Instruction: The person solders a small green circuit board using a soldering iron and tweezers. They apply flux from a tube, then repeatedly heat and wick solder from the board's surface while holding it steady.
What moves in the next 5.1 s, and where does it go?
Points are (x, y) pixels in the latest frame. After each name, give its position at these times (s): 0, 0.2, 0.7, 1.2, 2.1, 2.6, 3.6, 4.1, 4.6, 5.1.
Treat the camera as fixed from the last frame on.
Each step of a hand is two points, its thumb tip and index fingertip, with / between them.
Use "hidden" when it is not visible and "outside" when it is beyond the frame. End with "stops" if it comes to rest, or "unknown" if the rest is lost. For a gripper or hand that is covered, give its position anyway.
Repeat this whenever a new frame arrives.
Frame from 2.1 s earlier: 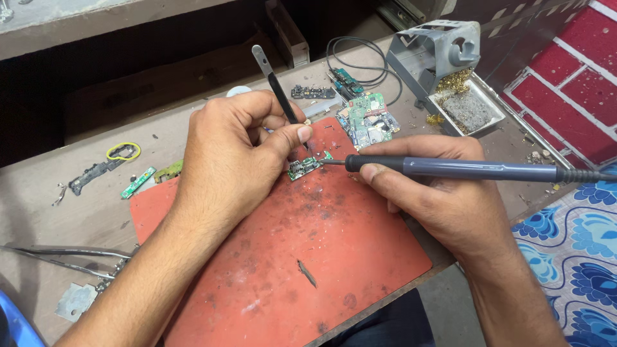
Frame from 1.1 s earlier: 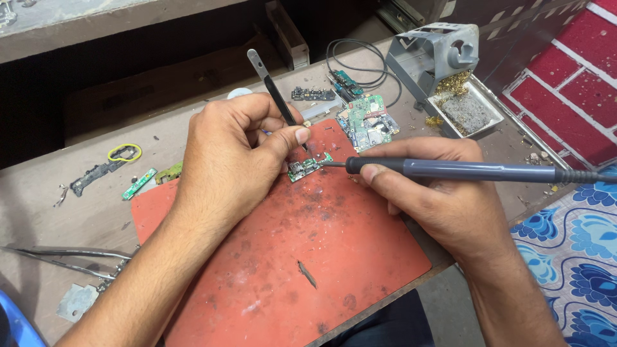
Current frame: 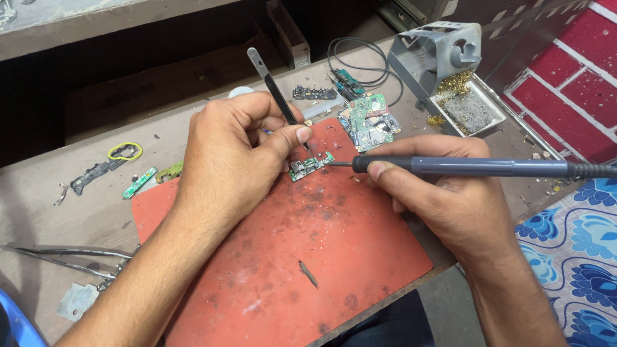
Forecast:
blue-grey soldering iron: (470, 167) (471, 169) (472, 169) (472, 170) (481, 160) (560, 159) (553, 109) (571, 103) (570, 106) (562, 108)
black tweezers with silver end: (279, 98) (279, 99) (279, 99) (279, 99) (277, 97) (325, 72) (462, 19) stops
left hand: (303, 128)/(301, 129) (304, 127)/(302, 128) (303, 128)/(300, 126) (303, 128)/(301, 128) (301, 129)/(300, 125) (340, 106)/(340, 91) (458, 39)/(450, 23) (453, 40)/(447, 19) (460, 37)/(453, 17) (457, 37)/(446, 21)
right hand: (376, 170)/(370, 157) (379, 169)/(371, 160) (378, 169)/(372, 158) (378, 173)/(372, 158) (395, 155)/(387, 147) (490, 124)/(488, 111) (491, 92)/(494, 83) (504, 89)/(497, 81) (500, 81)/(494, 79) (495, 86)/(492, 79)

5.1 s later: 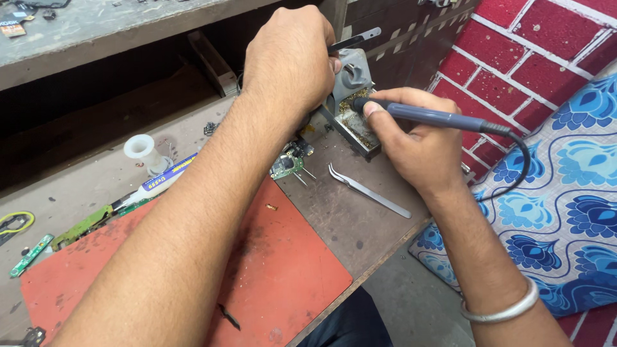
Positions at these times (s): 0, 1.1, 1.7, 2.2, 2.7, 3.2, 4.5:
right hand: (372, 105)/(370, 98) (371, 106)/(371, 99) (371, 110)/(369, 103) (373, 106)/(373, 99) (370, 107)/(370, 100) (372, 108)/(370, 101) (385, 98)/(381, 96)

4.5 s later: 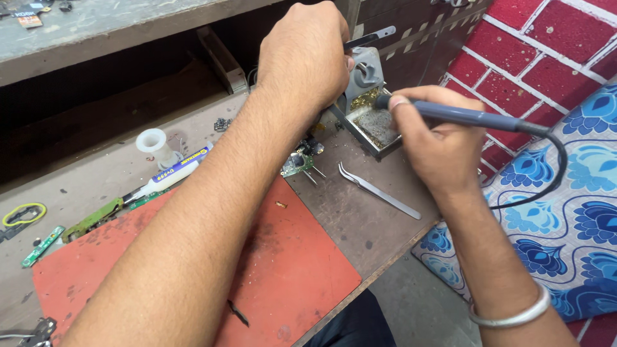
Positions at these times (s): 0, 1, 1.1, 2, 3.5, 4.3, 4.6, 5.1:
blue-grey soldering iron: (450, 114) (472, 106) (494, 109) (390, 177) (356, 188) stops
black tweezers with silver end: (352, 44) (350, 43) (351, 45) (196, 105) (185, 142) stops
left hand: (350, 63)/(340, 50) (350, 60)/(341, 46) (349, 63)/(339, 52) (205, 121)/(212, 121) (211, 175)/(202, 178) stops
right hand: (397, 95)/(393, 93) (418, 96)/(409, 101) (438, 89)/(429, 102) (318, 169)/(308, 162) (281, 200)/(276, 184) stops

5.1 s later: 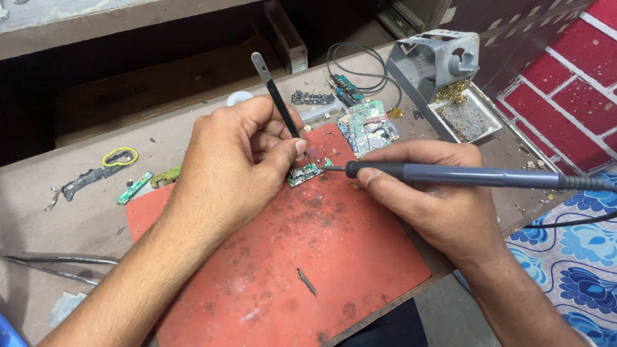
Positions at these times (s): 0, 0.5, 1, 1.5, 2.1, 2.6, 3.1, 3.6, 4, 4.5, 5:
blue-grey soldering iron: (458, 175) (467, 176) (463, 176) (450, 177) (454, 175) (457, 169) (446, 163) (434, 152) (430, 149) (437, 171) (444, 181)
black tweezers with silver end: (280, 103) (281, 104) (275, 100) (270, 100) (271, 103) (273, 100) (271, 96) (271, 90) (272, 88) (259, 99) (254, 106)
left hand: (299, 142)/(294, 139) (299, 143)/(292, 143) (293, 143)/(293, 140) (289, 143)/(287, 141) (290, 143)/(290, 139) (292, 141)/(294, 135) (293, 134)/(295, 128) (287, 124)/(287, 124) (286, 121)/(286, 123) (277, 140)/(275, 136) (274, 147)/(274, 143)
right hand: (369, 178)/(364, 164) (375, 176)/(370, 161) (372, 175)/(367, 165) (364, 179)/(357, 169) (366, 175)/(362, 167) (371, 170)/(364, 162) (366, 166)/(361, 160) (360, 157)/(354, 152) (357, 151)/(352, 148) (356, 174)/(350, 167) (356, 181)/(352, 170)

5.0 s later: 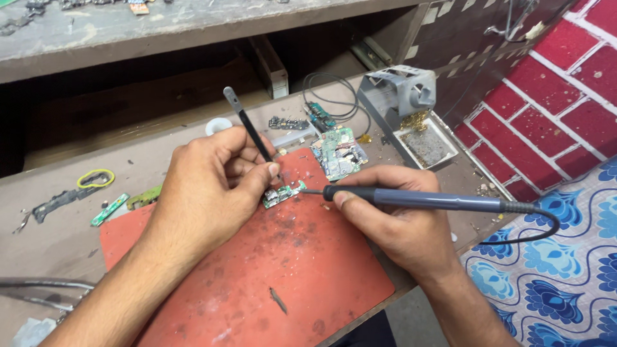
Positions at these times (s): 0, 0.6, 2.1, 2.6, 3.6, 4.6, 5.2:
blue-grey soldering iron: (416, 199) (429, 193) (433, 196) (432, 195) (433, 194) (431, 194) (436, 193)
black tweezers with silver end: (252, 132) (260, 127) stops
left hand: (269, 167)/(269, 164) (278, 164)/(271, 169) stops
right hand: (341, 198)/(338, 189) (349, 195)/(347, 183) (355, 193)/(351, 182) stops

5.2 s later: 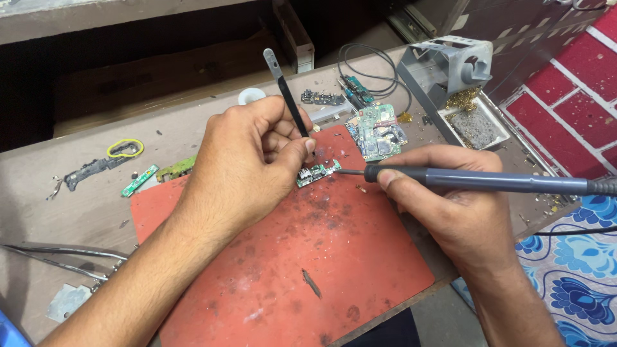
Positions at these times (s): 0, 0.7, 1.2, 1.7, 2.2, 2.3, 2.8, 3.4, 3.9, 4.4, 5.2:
blue-grey soldering iron: (478, 180) (476, 181) (477, 180) (476, 181) (476, 182) (476, 180) (473, 180) (471, 180) (469, 181) (467, 182) (460, 181)
right hand: (386, 178)/(383, 168) (386, 179)/(380, 169) (386, 176)/(381, 164) (387, 177)/(382, 165) (388, 178)/(382, 164) (385, 177)/(382, 165) (384, 176)/(381, 165) (382, 177)/(377, 163) (380, 178)/(375, 165) (378, 179)/(373, 165) (374, 179)/(368, 164)

